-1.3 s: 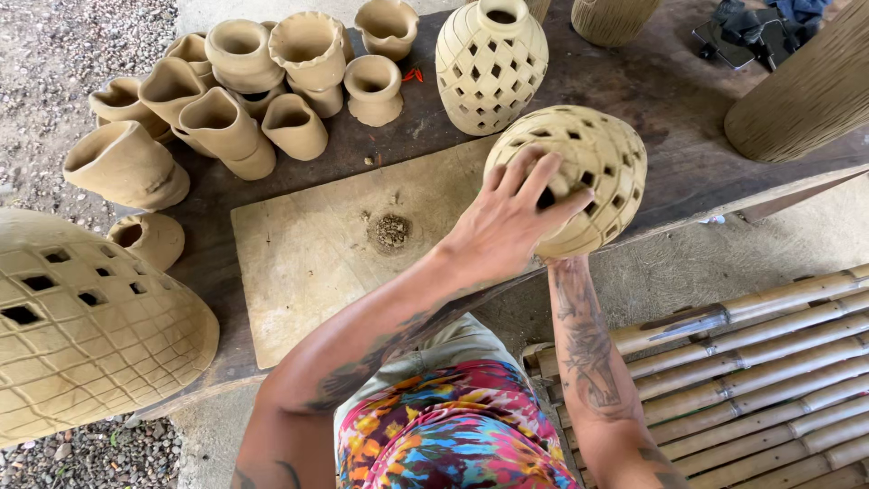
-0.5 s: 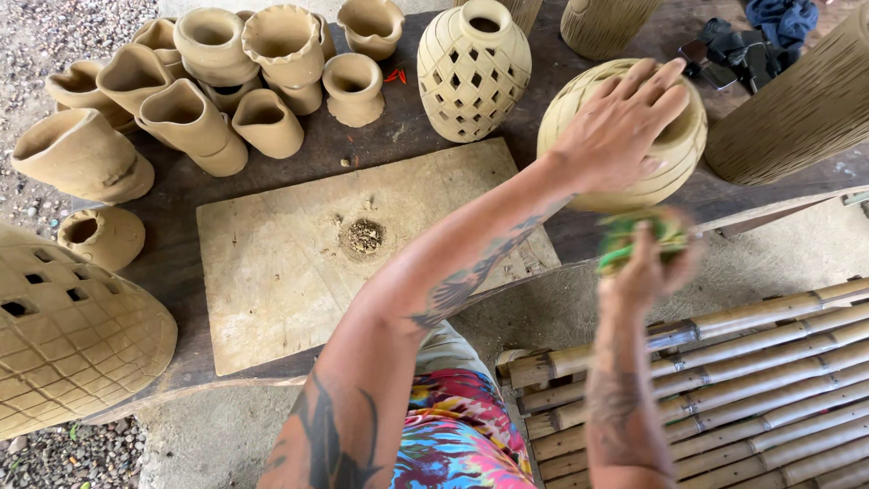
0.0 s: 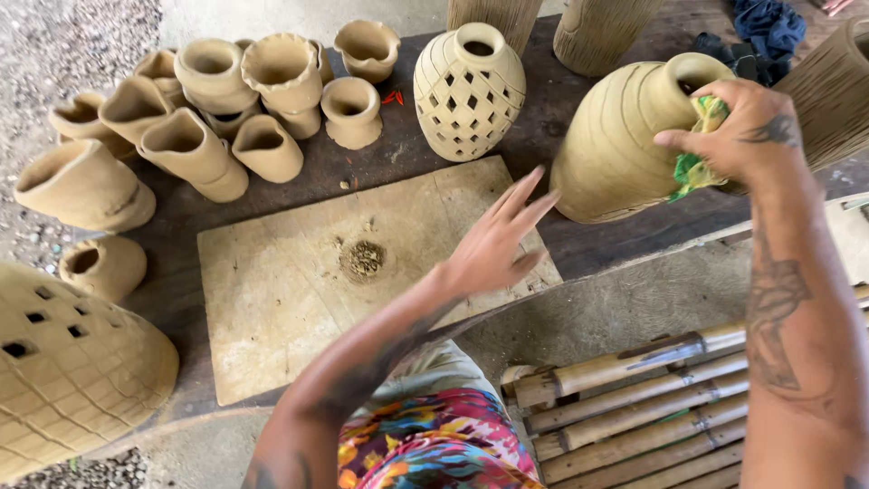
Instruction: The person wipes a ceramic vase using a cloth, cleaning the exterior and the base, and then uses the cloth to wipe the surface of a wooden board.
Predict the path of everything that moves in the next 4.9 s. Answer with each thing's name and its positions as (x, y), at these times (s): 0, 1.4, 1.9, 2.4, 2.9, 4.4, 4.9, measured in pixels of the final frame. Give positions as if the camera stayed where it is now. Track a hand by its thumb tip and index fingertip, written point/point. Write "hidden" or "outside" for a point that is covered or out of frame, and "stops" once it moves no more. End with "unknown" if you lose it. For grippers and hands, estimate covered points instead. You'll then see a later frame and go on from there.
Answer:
carved clay vase with ringed grooves: (635, 140) (594, 150) stops
green and yellow cloth: (699, 147) (461, 103) (402, 219) (375, 186) (355, 161) (320, 291) (295, 262)
pile of clay crumbs: (364, 258) (364, 258) (364, 258) (364, 258) (364, 258) (304, 290) (308, 291)
left hand: (540, 250)/(553, 190) (354, 356)/(332, 333) (354, 351)/(335, 333) (355, 351)/(331, 330) (354, 351)/(329, 332) (238, 423)/(198, 421) (246, 417)/(291, 397)
right hand: (657, 144)/(697, 101) (459, 96)/(473, 75) (404, 234)/(402, 204) (377, 193)/(362, 170) (353, 162)/(336, 146) (335, 300)/(320, 267) (308, 266)/(284, 249)

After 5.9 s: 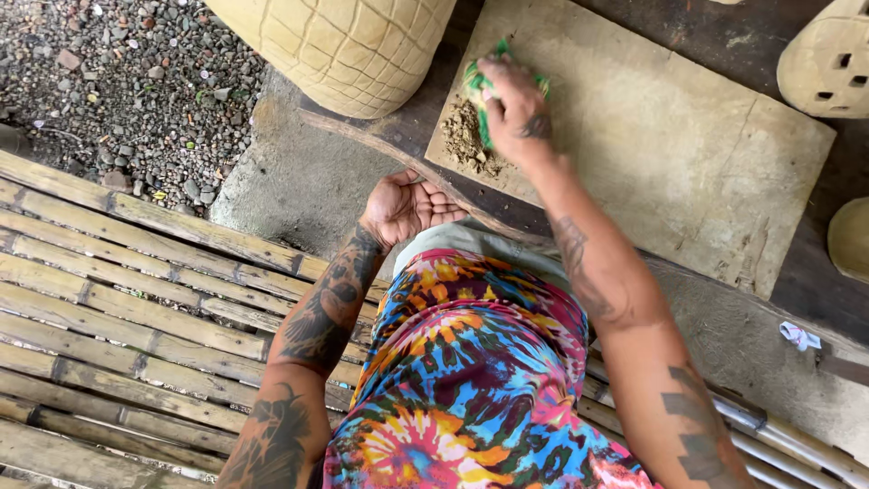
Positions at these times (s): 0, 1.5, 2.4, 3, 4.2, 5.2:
green and yellow cloth: (485, 84) (549, 205) (413, 146) (661, 234) (678, 154) (446, 116)
pile of clay crumbs: (464, 137) (404, 183) (375, 182) (187, 137) hidden hidden
left hand: (418, 168)/(457, 190) (406, 161)/(439, 163) (389, 161)/(419, 160) (150, 140)/(155, 146) (337, 214)/(354, 207) (376, 217)/(380, 199)
right hand: (490, 94)/(484, 66) (554, 204)/(564, 186) (409, 168)/(406, 151) (688, 228)/(713, 217) (688, 165)/(730, 143) (455, 119)/(448, 96)

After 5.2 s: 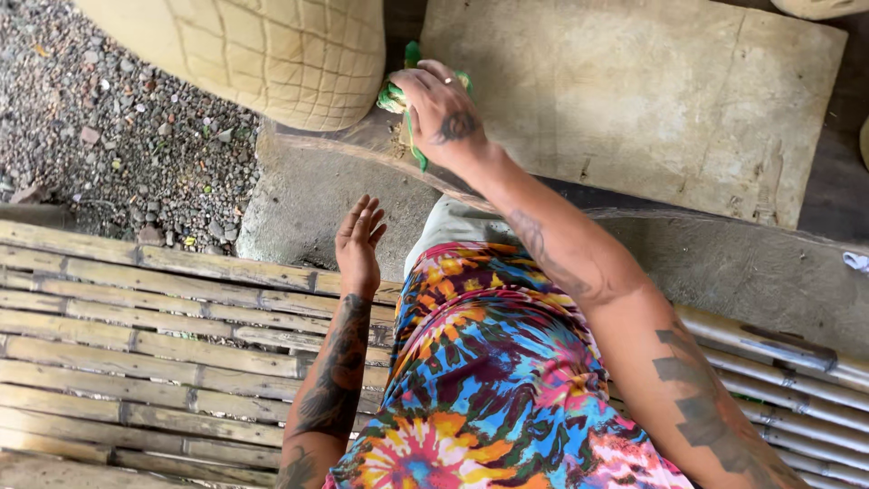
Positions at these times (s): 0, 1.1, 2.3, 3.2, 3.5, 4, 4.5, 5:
green and yellow cloth: (403, 98) (439, 160) (511, 199) (632, 112) stops
left hand: (363, 213)/(365, 196) (374, 159)/(395, 158) (277, 163)/(282, 162) (501, 127)/(467, 62) (496, 143)/(453, 84) (477, 140)/(447, 114) (479, 149)/(456, 111) (664, 275)/(676, 181)
right hand: (413, 99)/(399, 77) (447, 163)/(445, 141) (541, 197)/(546, 175) outside outside outside outside outside

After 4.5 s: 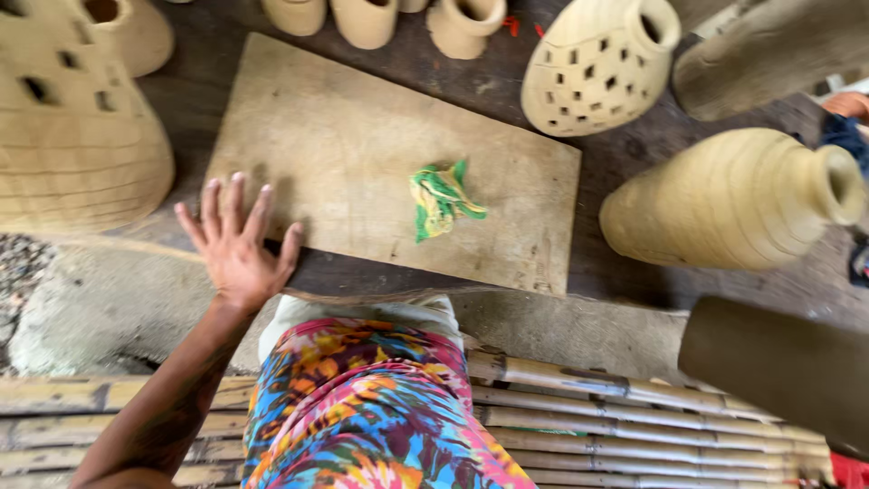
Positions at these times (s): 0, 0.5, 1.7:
tall textured cylindrical clay vase: (779, 367) (668, 432) (362, 84)
left hand: (296, 226)/(269, 188) (457, 358)/(465, 269) (358, 223)/(273, 114)
right hand: (747, 307)/(765, 312) (658, 305)/(676, 301) (467, 162)/(462, 137)

